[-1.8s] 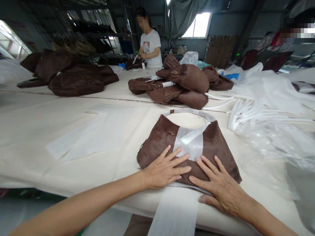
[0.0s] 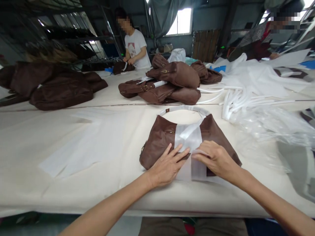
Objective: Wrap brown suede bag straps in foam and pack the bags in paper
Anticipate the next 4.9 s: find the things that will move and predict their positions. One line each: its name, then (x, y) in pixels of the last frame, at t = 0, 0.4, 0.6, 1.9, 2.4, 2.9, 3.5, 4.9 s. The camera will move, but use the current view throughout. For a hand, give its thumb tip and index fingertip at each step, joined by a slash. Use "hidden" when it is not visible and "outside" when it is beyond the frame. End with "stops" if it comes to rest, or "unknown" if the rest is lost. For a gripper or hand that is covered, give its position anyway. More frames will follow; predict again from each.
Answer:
long white wrapping paper strip: (191, 157) (190, 158) (188, 159) (189, 152) (190, 149) (189, 148) (194, 143) (197, 144)
left hand: (180, 167)/(191, 160) (179, 178)/(188, 154) (174, 175)/(190, 158) (183, 186)/(190, 157) (182, 161)/(185, 157) (198, 171)/(195, 145) (198, 162)/(197, 142) (200, 163)/(200, 141)
right hand: (193, 156)/(197, 162) (194, 158)/(196, 163) (190, 174)/(188, 165) (186, 143)/(191, 149) (189, 141)/(193, 145) (193, 141)/(193, 141) (247, 151)/(243, 146) outside

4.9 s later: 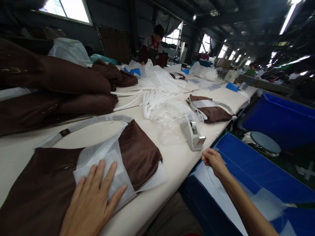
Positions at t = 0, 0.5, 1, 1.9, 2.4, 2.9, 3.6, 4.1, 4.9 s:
long white wrapping paper strip: (106, 172) (100, 182) (100, 183) (102, 181) stops
left hand: (121, 189)/(115, 163) (124, 191)/(116, 168) (125, 193)/(116, 169) (112, 200)/(109, 177) (107, 199)/(110, 173) (108, 198)/(109, 176) (112, 198)/(112, 174) (115, 201)/(111, 176) (116, 202)/(110, 177)
right hand: (200, 151)/(205, 157) (130, 194)/(138, 202) (113, 157)/(112, 158) (112, 187)/(105, 163) (200, 132)/(199, 134) (198, 131)/(202, 135) (198, 159)/(202, 166) (97, 179)/(102, 183) (96, 170)/(94, 167)

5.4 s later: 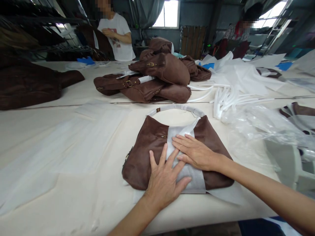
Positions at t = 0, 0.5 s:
left hand: (187, 178)/(187, 160) (171, 168)/(174, 158)
right hand: (179, 155)/(171, 143) (217, 141)/(202, 126)

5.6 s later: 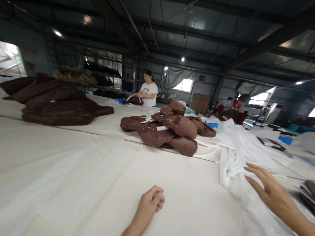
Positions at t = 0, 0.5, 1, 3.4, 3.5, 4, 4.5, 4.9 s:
large brown suede shoulder bag: (178, 125) (173, 124) (171, 126) outside outside outside outside outside
left hand: (164, 193)/(164, 196) (164, 200)/(166, 203) (163, 204)/(168, 204) (160, 193)/(160, 184) (178, 202)/(180, 196) (197, 214)/(188, 214) outside (154, 228)/(149, 235)
right hand: (249, 180)/(244, 171) (181, 129)/(181, 114) (178, 134)/(176, 132) outside outside (202, 199)/(195, 191) (202, 198)/(198, 198) (214, 199)/(212, 200)

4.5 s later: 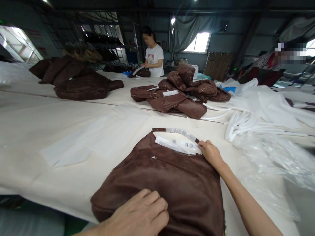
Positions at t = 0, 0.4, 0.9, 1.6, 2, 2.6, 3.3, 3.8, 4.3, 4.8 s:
large brown suede shoulder bag: (165, 187) (163, 185) (164, 175) (162, 179) (166, 184) (155, 187) (163, 175) (163, 169) (165, 167) (168, 163)
left hand: outside/(169, 224) (158, 157)/(155, 161) (170, 131)/(172, 129) (164, 130)/(167, 128) (204, 157)/(207, 159) (220, 160)/(211, 156) unknown
right hand: (201, 146)/(198, 147) (211, 146)/(209, 147) (206, 141)/(206, 138) (216, 144)/(211, 144) (220, 159)/(216, 159) (215, 170)/(212, 163) (217, 152)/(213, 155) (213, 154)/(211, 156) (220, 144)/(214, 146) (215, 146)/(214, 146)

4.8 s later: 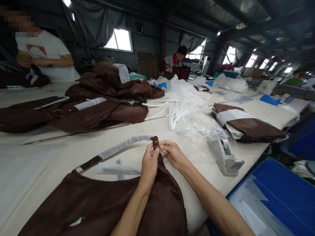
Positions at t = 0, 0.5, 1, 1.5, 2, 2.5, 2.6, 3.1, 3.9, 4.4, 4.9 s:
large brown suede shoulder bag: (108, 210) (108, 198) (105, 197) (109, 207) (99, 235) outside outside outside (107, 224) (110, 213) (108, 211)
small white foam wrap piece: hidden hidden hidden (203, 155) (190, 144) (164, 148) (164, 148) (155, 145) (159, 146) (152, 148) (153, 148)
left hand: (160, 147)/(157, 144) (158, 147)/(157, 144) (159, 146)/(156, 144) (160, 147)/(158, 144) (156, 148)/(157, 145) (156, 147)/(158, 142) (157, 147)/(159, 141) (151, 148)/(140, 141) (157, 143)/(155, 144) (152, 142)/(153, 146) (151, 143)/(157, 145)
right hand: (159, 148)/(159, 148) (197, 138)/(194, 138) unknown

